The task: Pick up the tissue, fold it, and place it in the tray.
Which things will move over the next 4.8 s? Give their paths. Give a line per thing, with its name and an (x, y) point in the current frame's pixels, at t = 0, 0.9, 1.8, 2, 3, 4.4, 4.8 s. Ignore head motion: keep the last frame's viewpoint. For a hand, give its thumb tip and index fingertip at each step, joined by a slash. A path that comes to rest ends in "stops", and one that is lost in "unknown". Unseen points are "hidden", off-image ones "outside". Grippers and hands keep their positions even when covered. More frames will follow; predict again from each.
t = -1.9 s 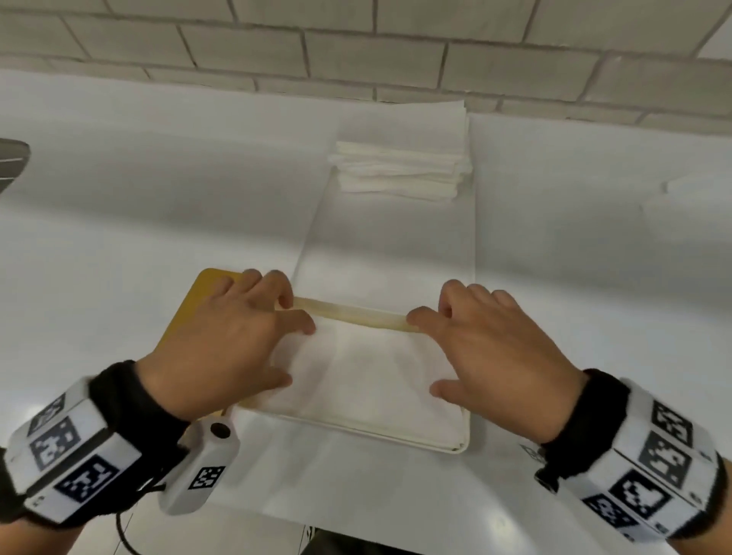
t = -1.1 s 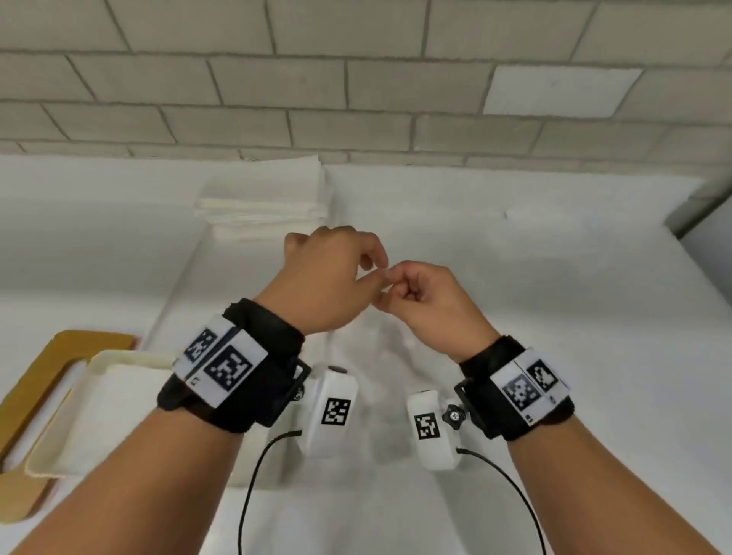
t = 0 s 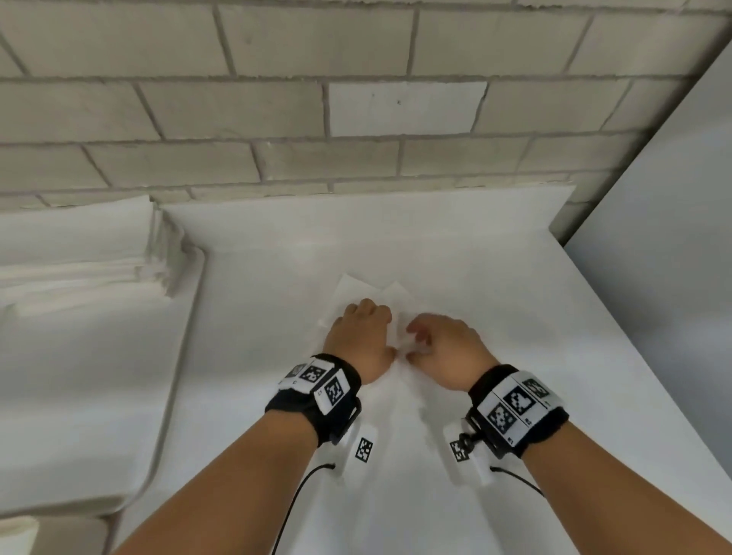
white tissue: (368, 304) (368, 328) (390, 344) (408, 343) (360, 336) (352, 377) (350, 370)
left hand: (392, 344)/(388, 315) (316, 341)/(329, 334) (353, 367)/(347, 357) (342, 370)/(350, 361) (328, 309)/(323, 285) (282, 417)/(293, 387) (311, 419)/(303, 383)
right hand: (406, 352)/(408, 325) (406, 325)/(406, 319) (429, 364)/(452, 372) (429, 324)/(431, 311) (381, 383)/(371, 373) (405, 391)/(400, 371) (397, 398)/(385, 359)

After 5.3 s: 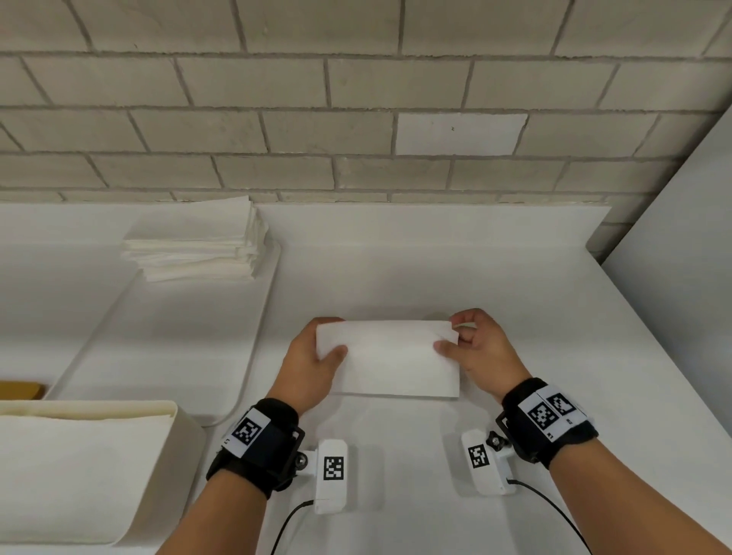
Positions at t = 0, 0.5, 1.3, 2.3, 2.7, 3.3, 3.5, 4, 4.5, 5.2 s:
white tissue: (391, 358) (303, 321) (210, 456) (239, 482) stops
thin bunch of white tissues: (192, 221) (192, 221) (192, 221) (192, 221) (191, 221) (177, 212) (153, 211) (150, 210) (181, 268) (81, 425)
left hand: (342, 344)/(343, 324) (152, 314)/(145, 284) outside (115, 228)/(119, 246) (142, 226)/(129, 234) (127, 203)/(115, 203) (90, 185)/(84, 185) (89, 183)/(104, 171) (130, 231)/(132, 216) outside
right hand: (436, 344)/(449, 325) (327, 326)/(326, 326) (49, 484)/(72, 453) (240, 216)/(245, 235) (226, 223)/(244, 223) (190, 219)/(205, 170) (155, 210)/(165, 185) (135, 240)/(144, 216) (174, 284)/(180, 270) (98, 402)/(122, 375)

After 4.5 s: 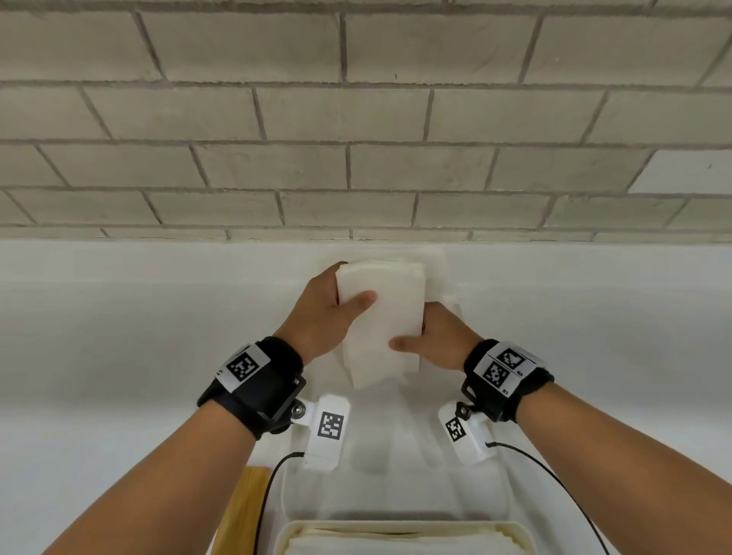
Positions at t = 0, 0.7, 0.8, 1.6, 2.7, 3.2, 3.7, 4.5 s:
thin bunch of white tissues: (382, 320) (388, 553) outside outside (400, 545) stops
bunch of white tissues: hidden (383, 278) (383, 278) (383, 278) (383, 278) (372, 276) (378, 245) (381, 322)
left hand: (372, 289)/(372, 272) outside outside outside (355, 282)/(325, 269) (354, 282)/(348, 270) (372, 233)/(335, 205) (390, 292)/(379, 275)
right hand: (392, 343)/(387, 324) (480, 545)/(485, 501) outside/(494, 546) outside (409, 271)/(423, 245) (391, 291)/(391, 249) (390, 237)/(385, 229) (382, 337)/(372, 317)

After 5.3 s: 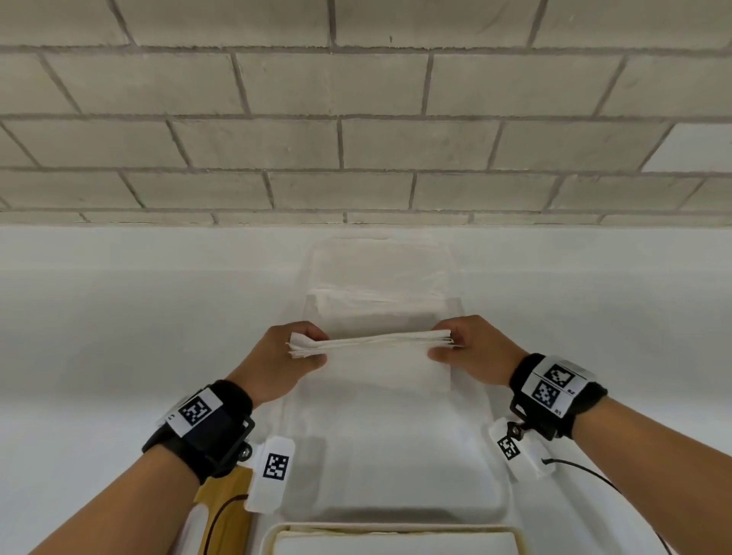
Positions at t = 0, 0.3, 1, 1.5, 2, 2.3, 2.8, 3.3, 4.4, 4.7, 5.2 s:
bunch of white tissues: (373, 342) (375, 338) (384, 306) (408, 528) (383, 516) (385, 514) outside stops
thick bunch of white tissues: (380, 269) (380, 269) (380, 269) (380, 269) (380, 269) (380, 269) (380, 269) (380, 265) (375, 247) (374, 305) (371, 285)
left hand: (322, 359)/(324, 353) (330, 362)/(334, 339) (314, 322)/(317, 265) outside outside outside (315, 295)/(307, 302) (340, 265)/(316, 261) (393, 234)/(350, 199) (388, 301)/(344, 256) (360, 272)/(344, 255)
right hand: (428, 351)/(430, 350) (423, 347)/(422, 339) (435, 332)/(446, 287) outside outside outside (436, 292)/(442, 292) (425, 256)/(447, 262) (379, 261)/(381, 237) (373, 322)/(368, 300) (396, 315)/(398, 304)

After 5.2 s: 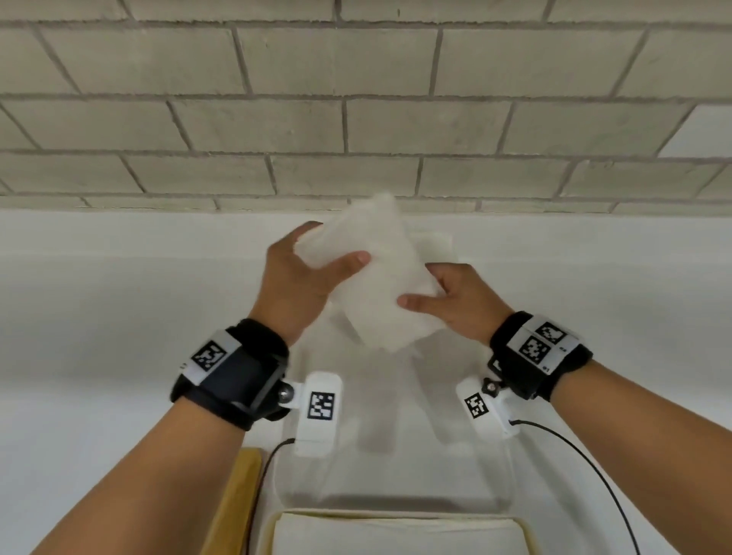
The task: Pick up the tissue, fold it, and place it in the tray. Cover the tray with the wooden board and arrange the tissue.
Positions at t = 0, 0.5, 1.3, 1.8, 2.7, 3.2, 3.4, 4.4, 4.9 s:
thick bunch of white tissues: (375, 272) (380, 323) (395, 483) outside outside outside outside stops
slotted wooden lid: (234, 506) (234, 506) (234, 506) (234, 506) (234, 506) outside outside outside outside
left hand: (364, 258)/(348, 240) (333, 347)/(329, 324) (298, 479)/(299, 390) outside outside (200, 543)/(198, 504) outside/(139, 527) outside/(420, 498) outside/(378, 554)
right hand: (401, 303)/(402, 292) (426, 335)/(426, 318) (499, 498)/(459, 406) outside/(489, 499) outside outside outside outside/(411, 545) outside

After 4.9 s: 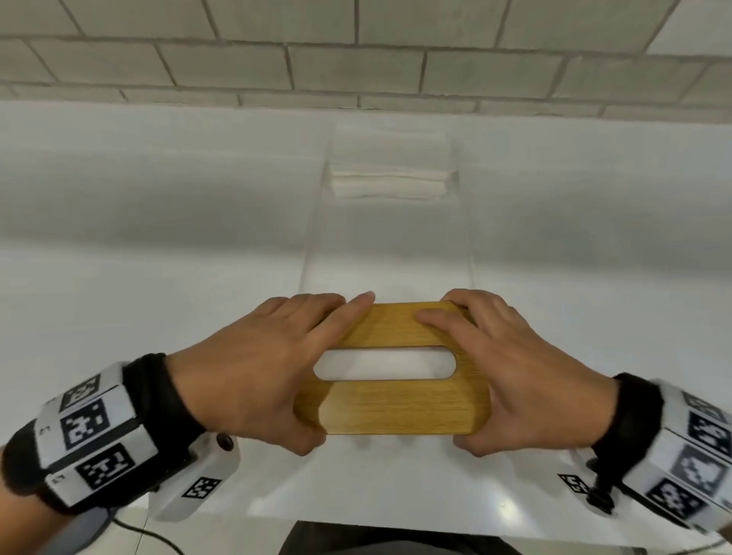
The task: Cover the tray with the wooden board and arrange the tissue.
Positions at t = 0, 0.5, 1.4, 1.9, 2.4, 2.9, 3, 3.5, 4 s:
left hand: (323, 446)/(370, 291) (332, 440)/(368, 290) (388, 412)/(362, 299) (384, 373)/(385, 301) (334, 346)/(376, 316) (330, 346)/(374, 323) (333, 346)/(376, 324) (337, 344)/(373, 307) (331, 344)/(368, 288)
right hand: (457, 456)/(419, 322) (460, 463)/(428, 311) (430, 398)/(435, 302) (422, 363)/(398, 325) (393, 369)/(355, 364) (403, 359)/(404, 367) (401, 356)/(404, 364) (403, 353)/(342, 348) (409, 358)/(419, 360)

